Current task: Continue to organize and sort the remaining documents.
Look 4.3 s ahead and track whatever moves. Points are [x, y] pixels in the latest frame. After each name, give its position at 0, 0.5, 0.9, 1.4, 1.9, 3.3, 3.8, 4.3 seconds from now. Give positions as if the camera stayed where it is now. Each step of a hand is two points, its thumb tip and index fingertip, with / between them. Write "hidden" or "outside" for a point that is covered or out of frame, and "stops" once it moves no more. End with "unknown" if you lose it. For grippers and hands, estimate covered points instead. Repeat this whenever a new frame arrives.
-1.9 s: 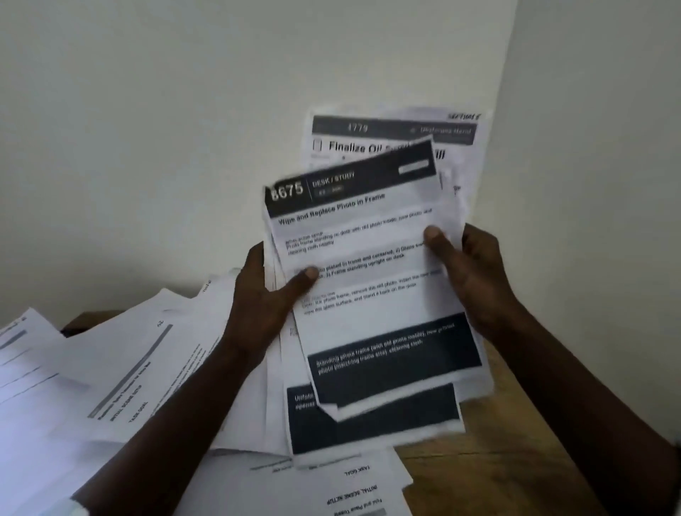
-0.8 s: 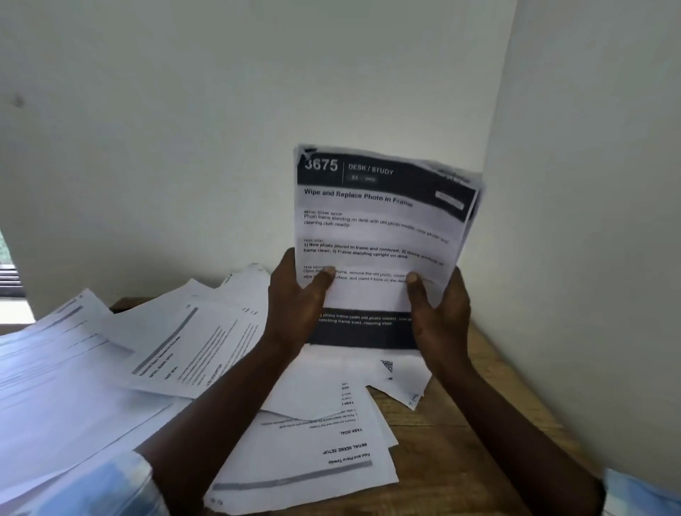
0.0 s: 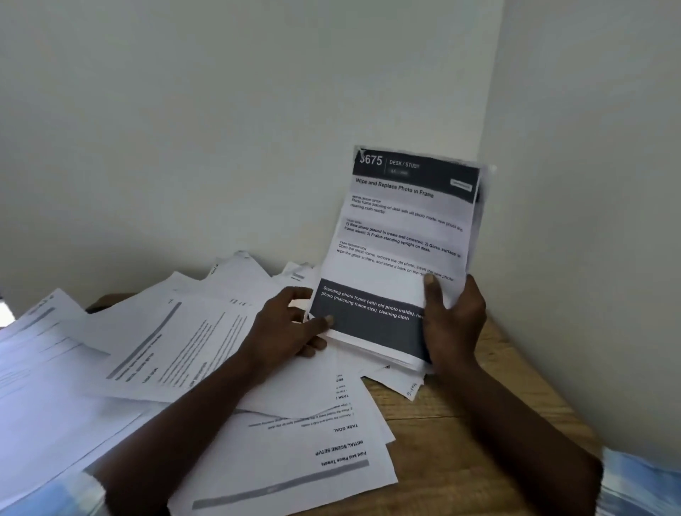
paper stack with dark 3675 header: [399, 255] [407, 260] [418, 259] [417, 263] [413, 264] [344, 287] [347, 296] [346, 304]
left hand: [330, 318]/[317, 298] [314, 326]/[324, 306] [317, 306]/[317, 283] [319, 311]/[322, 305] [318, 303]/[325, 285] [259, 277]/[236, 252] [261, 289]/[249, 272] [265, 297]/[253, 279]
right hand: [432, 274]/[444, 270] [434, 280]/[440, 275] [431, 289]/[437, 281] [433, 287]/[439, 281] [426, 292]/[430, 287] [431, 292]/[440, 281] [437, 307]/[438, 296] [430, 318]/[432, 301]

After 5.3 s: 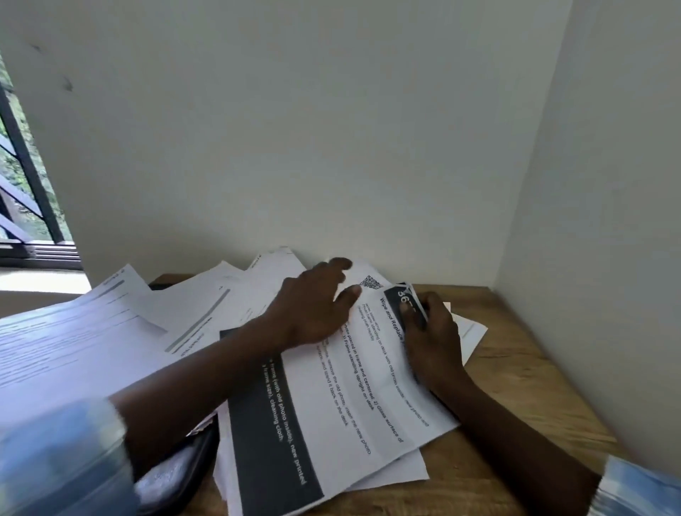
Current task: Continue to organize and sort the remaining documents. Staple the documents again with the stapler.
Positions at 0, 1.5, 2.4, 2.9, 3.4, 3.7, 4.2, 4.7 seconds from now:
paper stack with dark 3675 header: [335, 399] [324, 414] [342, 406] [330, 409] [331, 404] [330, 408] [333, 406] [335, 409]
small blue and silver stapler: hidden hidden [340, 279] [340, 258] [350, 288] [356, 292] [351, 290] [350, 295]
left hand: [359, 286]/[353, 267] [296, 283]/[266, 268] [336, 282]/[331, 277] [342, 260]/[344, 267] [353, 291]/[354, 297] [357, 291]/[357, 301] [360, 297]/[356, 305] [355, 303]/[356, 306]
right hand: [406, 298]/[407, 309] [379, 304]/[379, 310] [379, 313]/[380, 315] [387, 304]/[387, 304] [383, 293]/[384, 299] [383, 293]/[384, 300] [369, 287]/[376, 301] [355, 303]/[367, 309]

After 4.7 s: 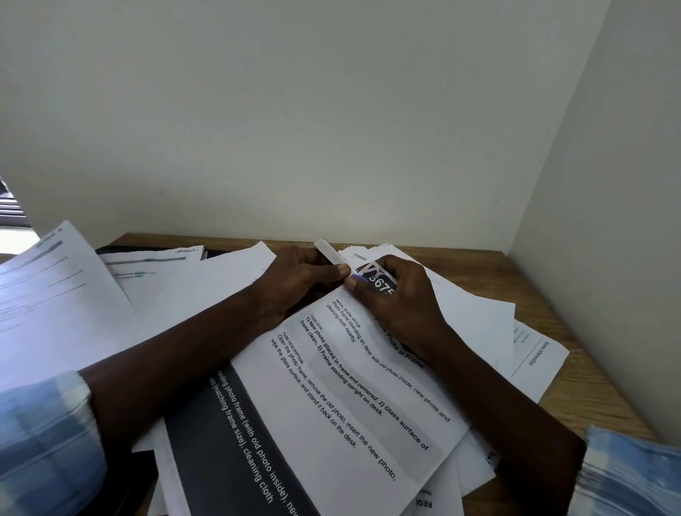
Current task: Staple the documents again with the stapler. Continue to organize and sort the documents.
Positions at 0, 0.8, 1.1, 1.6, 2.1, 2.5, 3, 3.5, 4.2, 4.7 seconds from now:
paper stack with dark 3675 header: [319, 399] [313, 406] [303, 400] [319, 386] [244, 399] [226, 416] [225, 427] [256, 410] [169, 344] [111, 362]
small blue and silver stapler: [340, 262] [304, 245] [307, 252] [311, 251] [315, 251] stops
white paper stack with thin gray header: [53, 314] [53, 314] [53, 314] [53, 314] [53, 314] [53, 314] outside outside hidden hidden
left hand: [347, 272]/[348, 276] [314, 253]/[292, 250] [303, 259]/[305, 239] [331, 278]/[322, 289] [132, 280]/[144, 299] outside [8, 261]/outside outside outside outside
right hand: [346, 273]/[361, 279] [357, 287]/[358, 282] [360, 287]/[360, 283] [354, 250]/[357, 241] [231, 255]/[235, 279] [183, 309]/[191, 326] [185, 324]/[191, 340] [185, 315]/[200, 328] [86, 261]/[85, 253] outside

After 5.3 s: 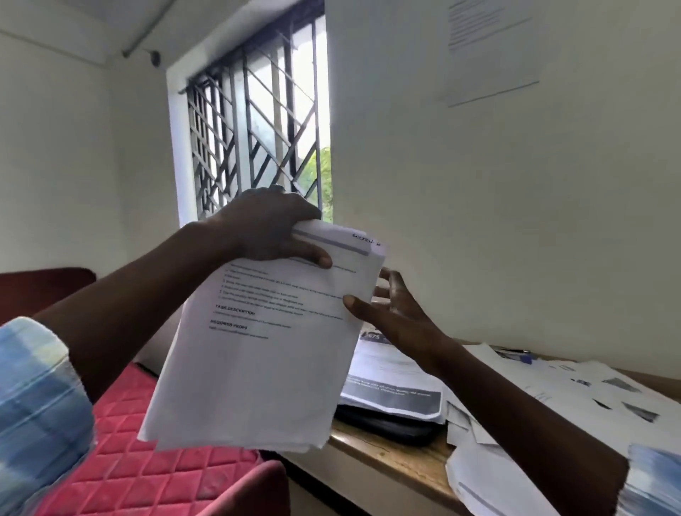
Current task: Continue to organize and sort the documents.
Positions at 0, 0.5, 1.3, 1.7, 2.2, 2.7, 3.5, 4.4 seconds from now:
white paper stack with thin gray header: [266, 340] [483, 343] [545, 435] [532, 437] [535, 437] [536, 436] [577, 401] [589, 290]
left hand: [331, 260]/[311, 234] [487, 261]/[471, 257] [509, 355]/[515, 355] [519, 367]/[532, 364] [515, 374]/[535, 365] [540, 374]/[539, 362] [532, 327]/[506, 310] [537, 306]/[530, 293]
right hand: [346, 295]/[368, 270] [534, 267]/[524, 275] [601, 372]/[590, 348] [579, 380]/[587, 375] [613, 380]/[589, 363] [582, 381]/[590, 356] [632, 347]/[634, 341] [644, 308]/[655, 307]

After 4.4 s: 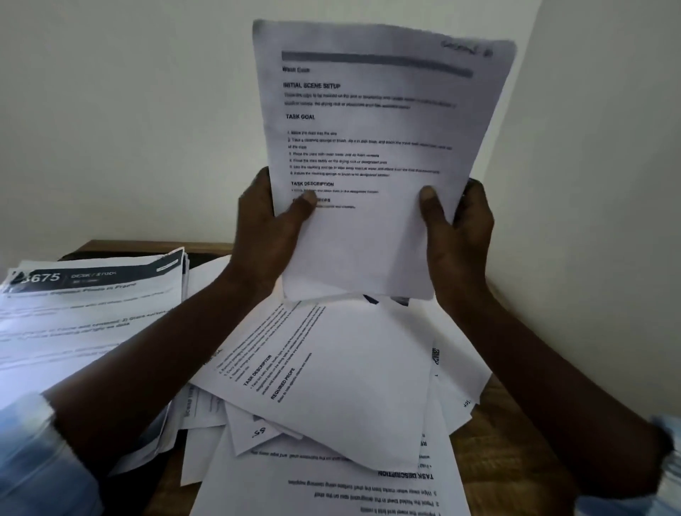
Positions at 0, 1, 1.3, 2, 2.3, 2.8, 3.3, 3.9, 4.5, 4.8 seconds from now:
white paper stack with thin gray header: [372, 170] [407, 246] [421, 242] [448, 231] [402, 262] [413, 270] stops
printed sheet with long text lines: [325, 372] [330, 391] [343, 392] [340, 410] [346, 413] [385, 433] [475, 441] [506, 493] outside [491, 498]
printed sheet numbered 64: hidden hidden hidden hidden hidden [271, 321] [290, 365] [281, 378] [302, 396] [332, 337]
left hand: [312, 198]/[303, 177] [283, 297]/[263, 297] [290, 299]/[286, 290] [297, 314]/[293, 303] [299, 317]/[294, 309] [314, 273]/[311, 276] [327, 317]/[321, 280] [335, 384]/[353, 335] [336, 379]/[307, 380] [347, 281]/[323, 306]
right hand: [425, 192]/[434, 189] [420, 252]/[415, 244] [450, 240]/[454, 232] [448, 274]/[442, 256] [418, 269]/[407, 283] [379, 318]/[382, 325] [432, 350]/[421, 352] [495, 375]/[451, 353] [495, 365]/[488, 355] [501, 347]/[497, 353]

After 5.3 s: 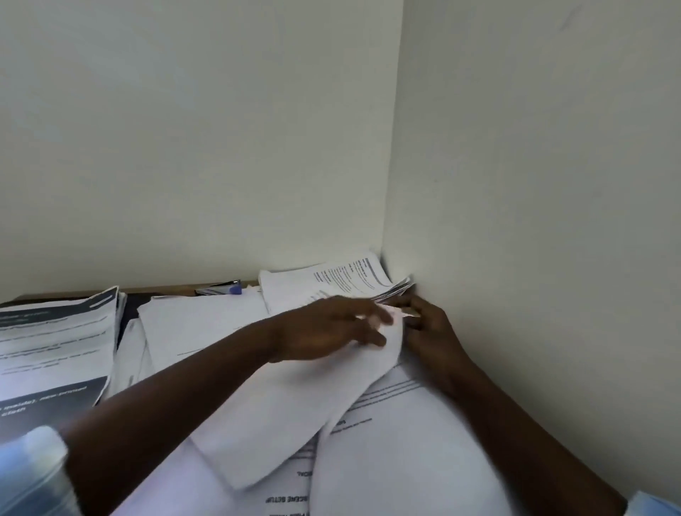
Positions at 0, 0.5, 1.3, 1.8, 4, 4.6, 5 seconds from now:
white paper stack with thin gray header: [325, 281] [325, 281] hidden hidden hidden hidden [37, 386]
printed sheet with long text lines: [404, 447] [410, 445] [432, 356] [448, 321] [410, 398] [404, 359] [401, 331]
printed sheet numbered 64: [293, 394] [300, 396] [289, 305] [266, 273] [401, 324] [395, 320] [390, 317]
left hand: [382, 327]/[388, 321] [371, 353]/[376, 326] [264, 258]/[259, 261] [218, 242]/[208, 233] unknown
right hand: [387, 325]/[382, 308] [377, 319]/[379, 323] [432, 239]/[433, 230] [480, 182]/[474, 167] [403, 301]/[406, 302] unknown

